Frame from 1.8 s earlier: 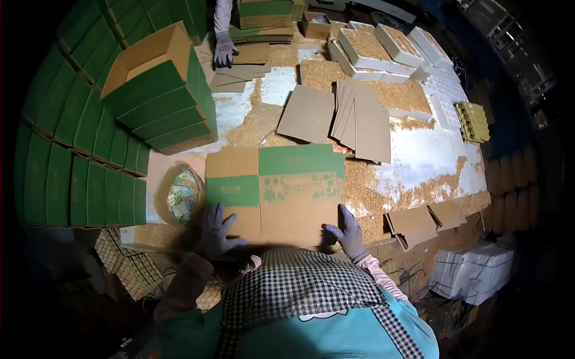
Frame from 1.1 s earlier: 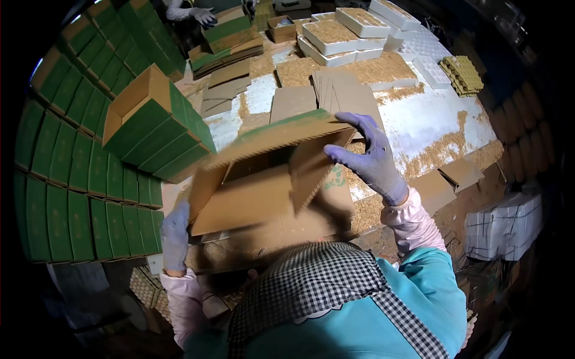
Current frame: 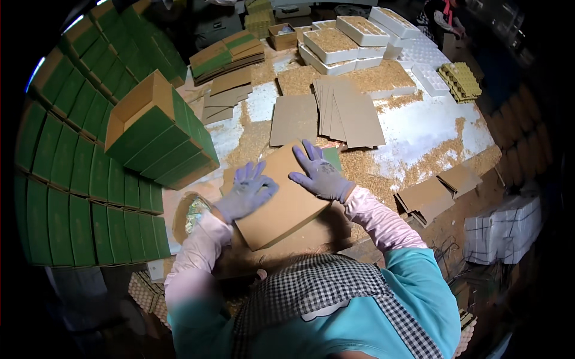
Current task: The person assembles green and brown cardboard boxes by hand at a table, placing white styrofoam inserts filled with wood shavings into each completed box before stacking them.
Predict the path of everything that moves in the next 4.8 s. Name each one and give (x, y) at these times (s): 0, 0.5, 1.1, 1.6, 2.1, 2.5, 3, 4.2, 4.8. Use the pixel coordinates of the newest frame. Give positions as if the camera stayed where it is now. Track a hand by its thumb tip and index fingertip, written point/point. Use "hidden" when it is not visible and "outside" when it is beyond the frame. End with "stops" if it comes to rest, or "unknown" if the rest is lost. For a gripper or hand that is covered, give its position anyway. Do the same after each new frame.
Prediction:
green and brown cardboard box: (279, 197) (278, 179) (256, 209) (256, 210) (258, 210) (272, 187) (243, 220) (280, 186) (280, 186)
white foam tray of shavings: (329, 144) (329, 144) (329, 144) (321, 142) (347, 124) (328, 136) (275, 191) (283, 192) (283, 192)
brown cardboard sheet: (295, 119) (295, 119) (295, 119) (295, 119) (295, 119) (295, 119) (295, 119) (292, 115) (280, 111)
pile of brown cardboard sheets: (349, 111) (349, 111) (349, 111) (349, 111) (362, 88) (360, 103) (358, 122) stops
left hand: (266, 201)/(265, 179) (215, 214)/(212, 206) (206, 226)/(189, 198) (208, 225)/(191, 200) (210, 222)/(192, 199) (233, 174)/(219, 159) (240, 177)/(232, 166) (275, 200)/(267, 180) (233, 206)/(207, 195)
right hand: (298, 176)/(300, 152) (237, 229)/(241, 215) (326, 187)/(334, 179) (327, 137)/(335, 140) (372, 127)/(372, 130) (378, 121)/(372, 112) (318, 160)/(323, 147) (302, 134)/(321, 124) (315, 135)/(310, 130)

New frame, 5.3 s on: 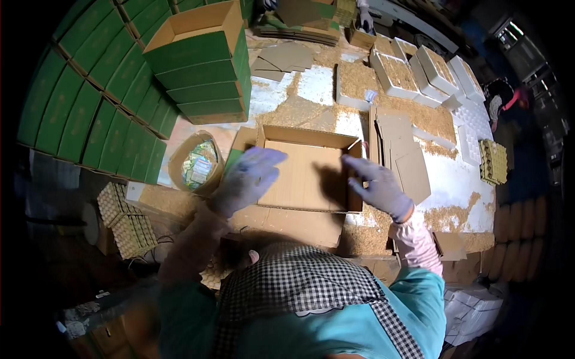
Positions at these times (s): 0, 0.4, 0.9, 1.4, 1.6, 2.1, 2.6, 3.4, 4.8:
green and brown cardboard box: (308, 171) (311, 171) (340, 12) (188, 27) stops
green and brown cardboard box: (279, 223) (279, 223) (279, 223) (279, 223) (279, 223) (288, 185) (336, 155) (321, 174) (280, 205)
brown cardboard sheet: (305, 177) (308, 175) (345, 3) hidden hidden hidden hidden hidden hidden
left hand: (275, 182)/(276, 153) (287, 181)/(275, 156) (172, 55)/(147, 53) (175, 75)/(153, 72) (228, 188)/(224, 160) (240, 215)/(235, 187) (258, 133)/(254, 110) (307, 175)/(309, 146) (221, 213)/(211, 201)
right hand: (353, 183)/(346, 161) (340, 177)/(355, 158) (383, 55)/(379, 46) (248, 19)/(249, 13) (323, 152)/(339, 128) (325, 238)/(343, 219) (369, 123)/(372, 115) (350, 171)/(369, 147) (357, 106)/(354, 111)

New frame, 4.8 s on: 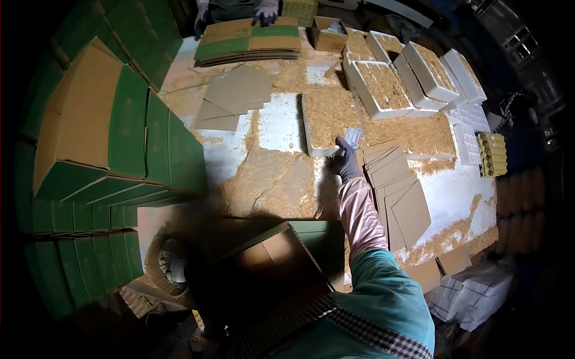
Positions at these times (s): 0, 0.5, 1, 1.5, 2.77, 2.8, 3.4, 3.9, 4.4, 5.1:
green and brown cardboard box: (270, 269) (269, 254) (242, 273) (219, 293) (259, 296) (259, 296) (272, 269) (276, 231) (58, 98) (68, 90)
green and brown cardboard box: (319, 247) (319, 247) (319, 247) (319, 247) (319, 247) (319, 247) (319, 247) (319, 247) (319, 247) (273, 257)
white foam tray of shavings: (331, 119) (330, 155) (329, 242) (263, 290) (252, 332) (252, 332) hidden hidden hidden hidden
brown cardboard sheet: hidden hidden hidden hidden (295, 253) (291, 268) (273, 263) (283, 227) hidden hidden
small printed card: (353, 136) (387, 156) (401, 206) (327, 226) hidden hidden hidden hidden hidden hidden
left hand: (213, 286)/(201, 275) (211, 258)/(197, 241) (228, 230)/(220, 208) (208, 241)/(207, 228) (181, 259)/(177, 249) (188, 259)/(183, 246) (253, 267)/(224, 241) (205, 251)/(180, 205) (74, 155)/(72, 146) (234, 299)/(215, 272)
right hand: (339, 136)/(335, 141) (371, 175)/(355, 168) (398, 253)/(398, 231) (322, 263)/(324, 237) (350, 277)/(341, 271) (320, 287)/(306, 280) (305, 271)/(307, 246) (342, 231)/(330, 210) (119, 41)/(129, 27) (318, 306)/(347, 271)

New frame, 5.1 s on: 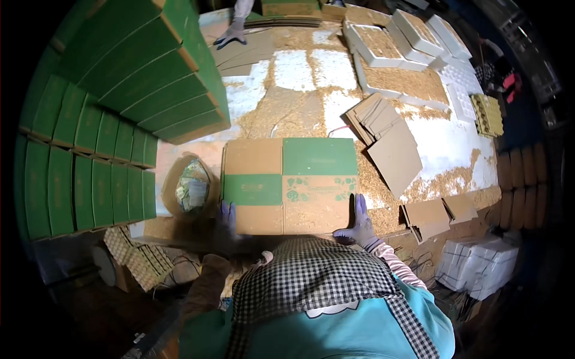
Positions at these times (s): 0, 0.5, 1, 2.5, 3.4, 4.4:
green and brown cardboard box: (289, 186) (327, 174) (322, 179) (299, 175) (246, 170) (303, 162)
white foam tray of shavings: (375, 43) (375, 43) (375, 43) (372, 51) (330, 158) (302, 155)
left hand: (251, 234)/(233, 203) (240, 182)/(238, 159) (285, 176)/(282, 134) (231, 198)/(204, 187) (238, 155)/(230, 140) (187, 185)/(175, 176)
right hand: (335, 235)/(361, 195) (373, 135)/(364, 116) (338, 143)/(358, 119) (385, 57)/(380, 62) (370, 147)/(368, 133) (260, 203)/(272, 167)

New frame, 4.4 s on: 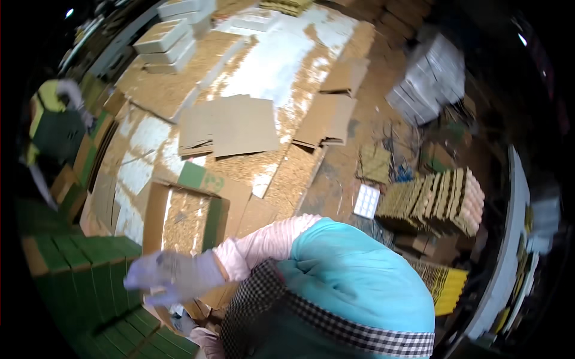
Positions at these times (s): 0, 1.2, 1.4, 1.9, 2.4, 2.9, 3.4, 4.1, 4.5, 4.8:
green and brown cardboard box: (235, 206) (235, 206) (235, 206) (235, 206) (235, 206) (235, 206) (235, 206) (208, 236) (181, 220) (171, 232)
brown cardboard sheet: (244, 127) (244, 127) (249, 126) (180, 229) (188, 234) (189, 234) hidden hidden hidden hidden
small printed card: hidden (130, 272) (196, 240) hidden hidden hidden hidden hidden hidden hidden
left hand: (181, 306)/(171, 310) (135, 280)/(134, 273) (189, 255)/(167, 244) (156, 278)/(140, 278) (187, 270)/(165, 265) (190, 254)/(176, 245) (62, 311)/(64, 310) (236, 286)/(203, 282) (206, 291)/(187, 289) (154, 271)/(150, 263)
right hand: (154, 305)/(134, 285) (287, 149)/(296, 131) (250, 160)/(253, 129) (205, 232)/(190, 241) (183, 180)/(174, 163) (195, 204)/(191, 183) unknown

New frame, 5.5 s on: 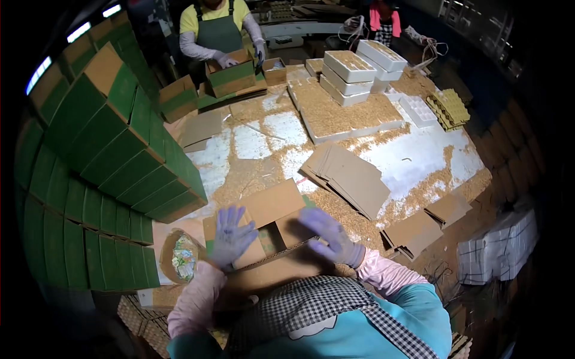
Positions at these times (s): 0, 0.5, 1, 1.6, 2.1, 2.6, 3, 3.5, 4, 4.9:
green and brown cardboard box: (261, 229) (249, 209) (255, 244) (257, 246) (242, 229) (267, 224) (267, 224) (267, 224) (267, 224) (259, 223)
white foam tray of shavings: (325, 118) (325, 118) (325, 118) (320, 119) (289, 203) (282, 217) (268, 224) (272, 225) (272, 225) hidden
brown cardboard sheet: (359, 184) (359, 184) (359, 184) (359, 184) (359, 184) (359, 184) (359, 184) (360, 181) (265, 208) (256, 227)
small printed card: hidden hidden hidden hidden hidden hidden hidden (240, 220) (275, 244) hidden
left hand: (254, 236)/(252, 217) (217, 245)/(214, 233) (212, 248)/(198, 238) (216, 256)/(199, 246) (231, 216)/(225, 203) (196, 247)/(194, 242) (180, 261)/(176, 263) (230, 235)/(222, 221) (221, 211)/(212, 195) (247, 238)/(239, 224)
right hand: (311, 230)/(311, 201) (249, 226)/(249, 201) (333, 130)/(329, 132) (337, 122)/(346, 131) (327, 174)/(324, 159) (309, 203)/(307, 196) (298, 208)/(293, 194) (364, 206)/(369, 194) (289, 223)/(279, 222) (287, 211)/(288, 197)

